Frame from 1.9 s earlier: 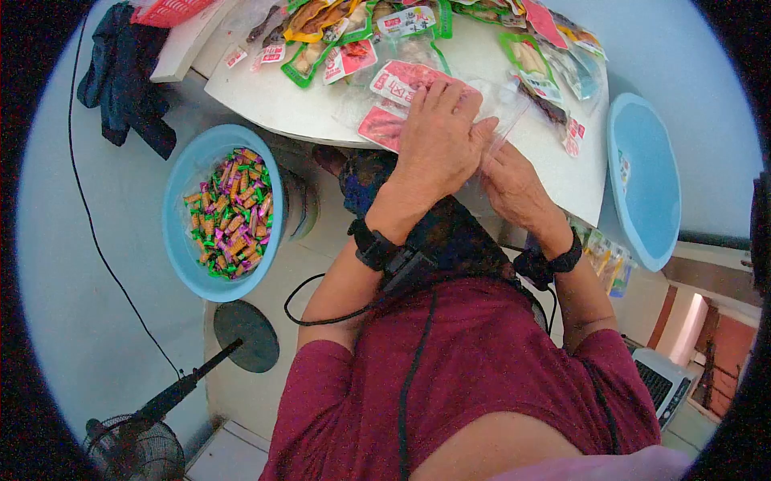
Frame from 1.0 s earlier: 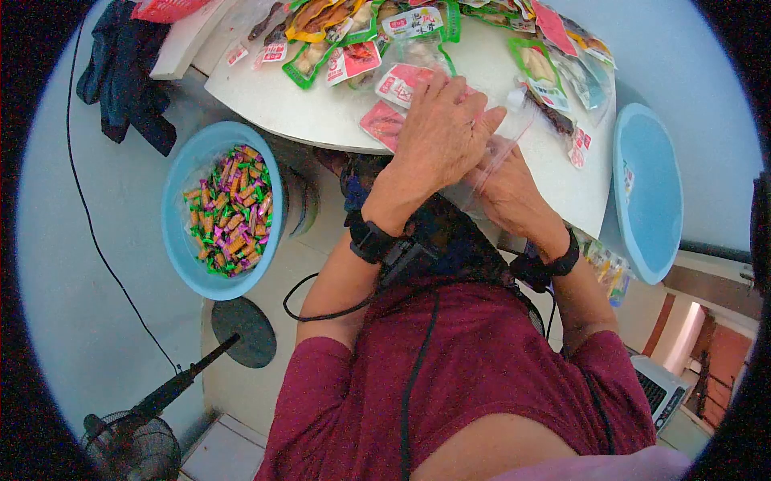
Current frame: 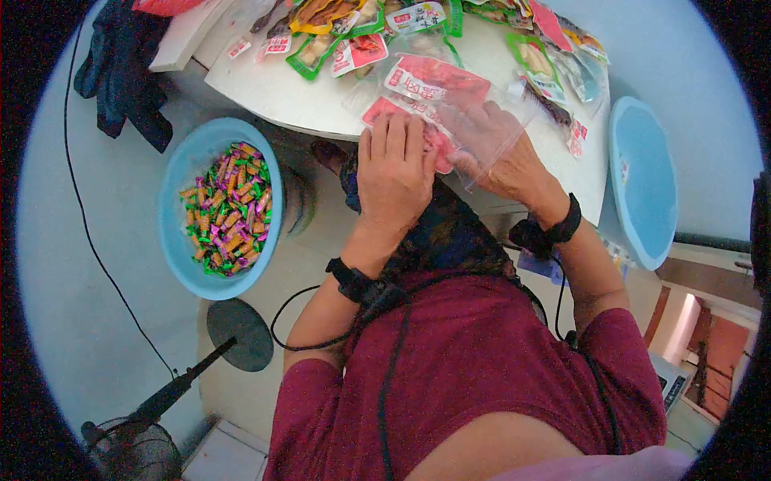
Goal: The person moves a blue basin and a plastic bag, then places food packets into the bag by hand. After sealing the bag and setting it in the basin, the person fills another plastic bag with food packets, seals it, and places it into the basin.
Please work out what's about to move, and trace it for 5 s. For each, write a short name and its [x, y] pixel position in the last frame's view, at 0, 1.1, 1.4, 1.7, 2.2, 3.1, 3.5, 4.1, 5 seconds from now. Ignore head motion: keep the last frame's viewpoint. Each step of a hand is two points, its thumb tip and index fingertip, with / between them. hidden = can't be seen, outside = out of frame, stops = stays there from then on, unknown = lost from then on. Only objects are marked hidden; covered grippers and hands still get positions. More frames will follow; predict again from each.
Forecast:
clear zip bag: [443, 111] [448, 109] [443, 109] [443, 105] [433, 100] [400, 106] [416, 94] [456, 105] [452, 107]
red and white food packet: [437, 83] [435, 75] [430, 74] [428, 71] [427, 70] [401, 80] [425, 71] [446, 79] [446, 79]
red and white food packet: [412, 132] [374, 119] [378, 122] [378, 118] [380, 116] [370, 117] [379, 115] [413, 123] [413, 123]
red and white food packet: [359, 53] [359, 53] [359, 53] [359, 53] [359, 53] [354, 56] [389, 30] [582, 118] [549, 162]
left hand: [432, 151]/[416, 118] [452, 119]/[432, 91] [471, 124]/[451, 89] [483, 124]/[466, 82] [486, 126]/[475, 86] [467, 142]/[463, 95] [480, 135]/[465, 96] [509, 163]/[502, 123] [500, 144]/[499, 148]
right hand: [448, 156]/[446, 109] [458, 150]/[446, 120] [456, 145]/[450, 106] [454, 140]/[451, 97] [454, 147]/[443, 104] [366, 54]/[395, 57] [417, 9]/[412, 18] [628, 131]/[615, 126] [595, 153]/[581, 148]

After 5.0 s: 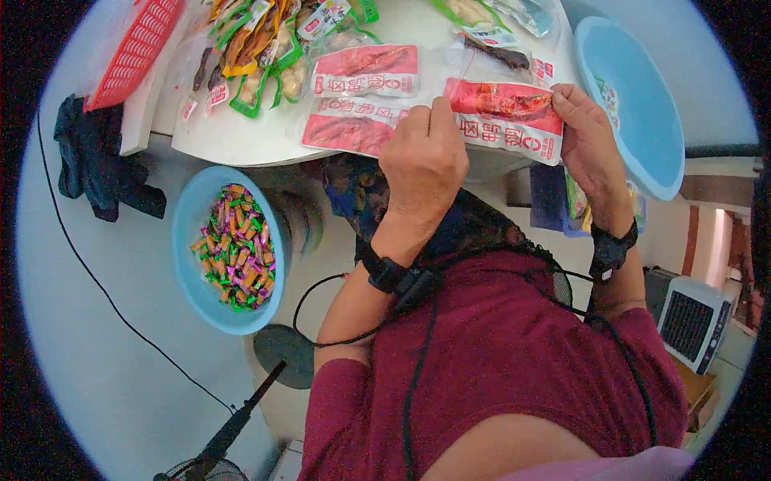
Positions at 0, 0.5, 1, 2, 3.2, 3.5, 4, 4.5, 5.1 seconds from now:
clear zip bag: [379, 99] [380, 100] [370, 95] [378, 74] [381, 83] [385, 84] [386, 80] [385, 85] [389, 90]
red and white food packet: [505, 119] [469, 100] [396, 74] [356, 70] stops
red and white food packet: outside outside outside outside outside outside outside [552, 40] [527, 137]
left hand: [445, 118]/[443, 122] [447, 113]/[448, 108] [442, 105]/[445, 90] [441, 102]/[443, 84] [448, 122]/[444, 99] [455, 125]/[447, 102] [444, 116]/[443, 110] [441, 111]/[439, 108] [505, 140]/[494, 128]
right hand: [558, 92]/[542, 91] [525, 76]/[505, 77] [453, 46]/[426, 46] [409, 70]/[410, 77] outside outside outside [598, 21]/[583, 22] [533, 108]/[522, 97]

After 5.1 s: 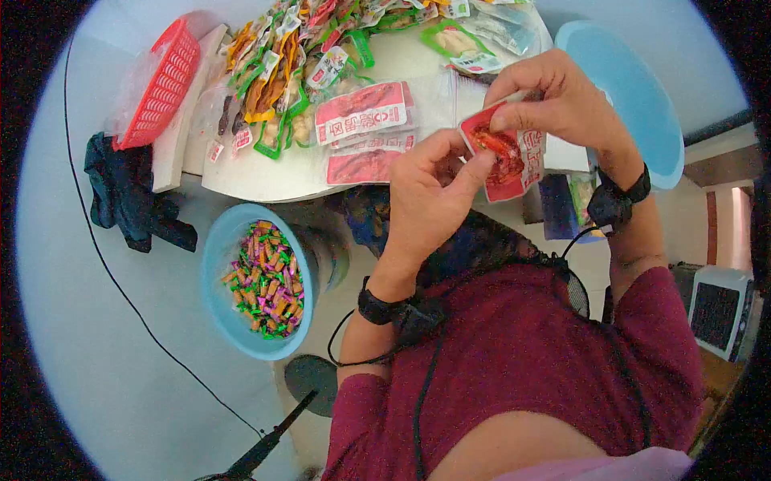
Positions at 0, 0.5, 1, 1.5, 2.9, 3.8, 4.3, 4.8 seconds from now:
clear zip bag: [383, 130] [383, 130] [403, 124] [392, 124] [379, 132] [376, 131] [348, 103] [379, 96]
red and white food packet: [361, 113] [361, 113] [361, 113] [361, 113] [361, 113] [361, 109] [390, 109] [430, 111]
red and white food packet: [504, 150] [503, 105] [536, 128] [504, 130] [360, 155] [348, 161] [350, 159] [355, 155]
left hand: [483, 156]/[473, 147] [456, 124]/[458, 118] [478, 161]/[452, 156] [453, 151]/[448, 155] [456, 158]/[446, 154] [433, 172]/[436, 139] [312, 135]/[314, 76] [275, 70]/[294, 47]
right hand: [497, 124]/[489, 116] [548, 140]/[525, 134] [566, 132]/[555, 136] [537, 136]/[531, 146] [417, 137]/[438, 150] [458, 85]/[434, 75] [419, 39]/[412, 37] outside/[430, 8]

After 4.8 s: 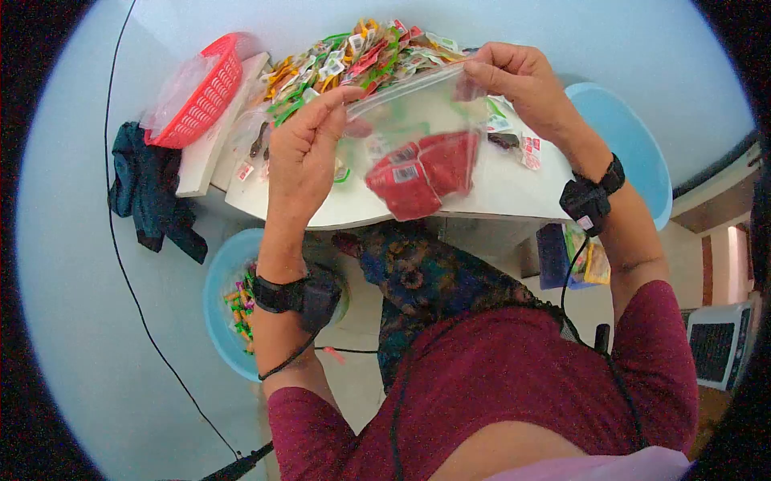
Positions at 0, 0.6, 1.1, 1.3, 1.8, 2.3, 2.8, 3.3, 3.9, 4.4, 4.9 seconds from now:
clear zip bag: [416, 144] [459, 127] [473, 125] [457, 143] [435, 135] [452, 123] [491, 126] [474, 142] [465, 182] [599, 106] [628, 144]
red and white food packet: [449, 162] [468, 165] [473, 152] [471, 162] [480, 152] [472, 146] [475, 152] [444, 186] [552, 141] [615, 117] hidden
red and white food packet: [402, 183] [427, 172] [436, 172] [427, 187] [419, 173] [424, 156] [445, 163] [430, 183] [533, 121] [580, 95] hidden
left hand: [341, 108]/[356, 93] [410, 107]/[400, 77] [429, 93]/[424, 89] [434, 100]/[429, 97] [390, 103]/[373, 103] [405, 94]/[385, 81] [450, 92]/[439, 92] [443, 104]/[428, 117] [443, 161]/[443, 161] [417, 172]/[431, 195] [407, 204]/[422, 223]
right hand: [468, 65]/[461, 78] [488, 63]/[473, 77] [503, 64]/[490, 75] [487, 86]/[484, 89] [496, 65]/[494, 73] [482, 62]/[478, 70] [496, 100]/[482, 79] [488, 186]/[482, 170] [483, 191]/[470, 168] [628, 100]/[613, 93] [644, 145]/[640, 142]

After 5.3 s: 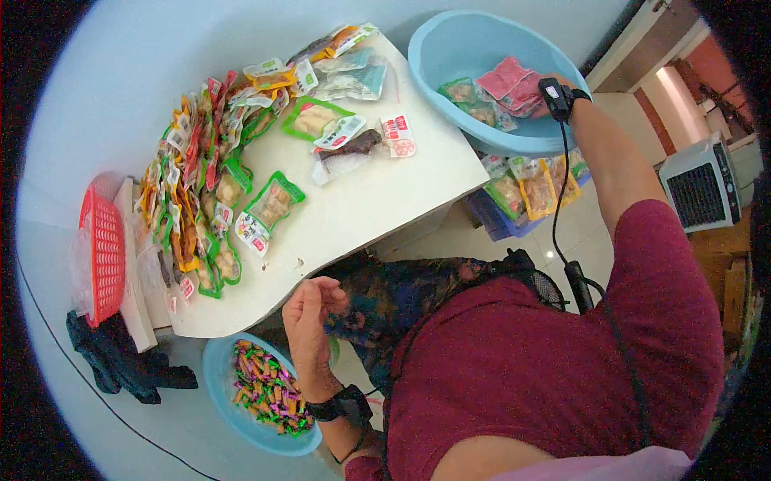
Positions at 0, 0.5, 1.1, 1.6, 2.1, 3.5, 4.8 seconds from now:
clear zip bag: [512, 87] [506, 93] [489, 117] stops
clear plastic bag: [149, 267] [149, 267] [149, 267] [149, 265] [129, 280] [264, 327] [289, 299]
left hand: [309, 281]/[335, 284] [307, 283]/[332, 286] [193, 297]/[196, 292] [148, 282]/[137, 276] [109, 296]/[110, 298] [238, 370]/[246, 360] [284, 337]/[285, 332]
right hand: [532, 94]/[533, 90] [520, 106]/[520, 98] [348, 90]/[344, 92] [341, 214]/[340, 217] [333, 207]/[333, 208] [252, 260]/[267, 276] [275, 239]/[288, 249]

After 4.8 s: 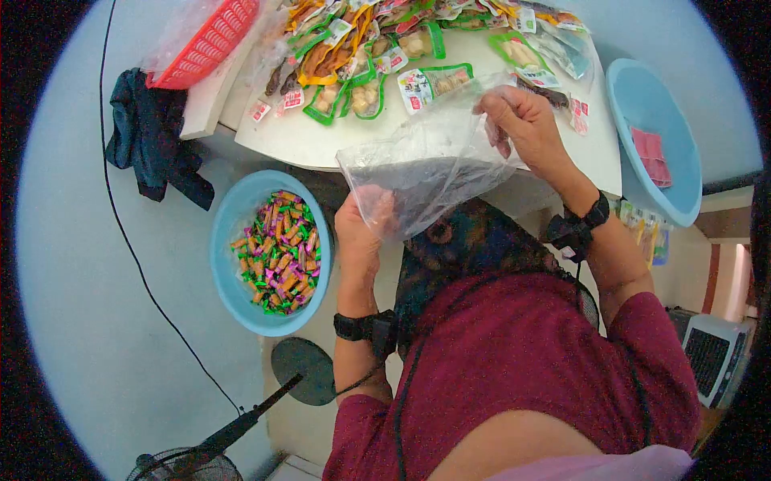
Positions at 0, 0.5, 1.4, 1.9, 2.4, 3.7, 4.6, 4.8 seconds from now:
clear plastic bag: [428, 162] [396, 172] [430, 193] [395, 207] [214, 217] [359, 115] [348, 130] [340, 142]
green-edged food packet: [435, 85] [435, 85] [435, 85] [435, 85] [427, 87] [527, 119] [538, 91] [511, 102]
left hand: [388, 196]/[386, 194] [333, 196]/[346, 196] [352, 219]/[364, 222] [314, 239]/[325, 238] [177, 293]/[177, 283] [384, 139]/[373, 129] [374, 141]/[363, 132] [382, 141]/[372, 132]
right hand: [487, 97]/[480, 116] [470, 163]/[464, 128] [484, 105]/[480, 122] [462, 114]/[461, 127] [416, 115]/[425, 77] [554, 135]/[542, 129] [561, 97]/[558, 87] [539, 92]/[524, 100]

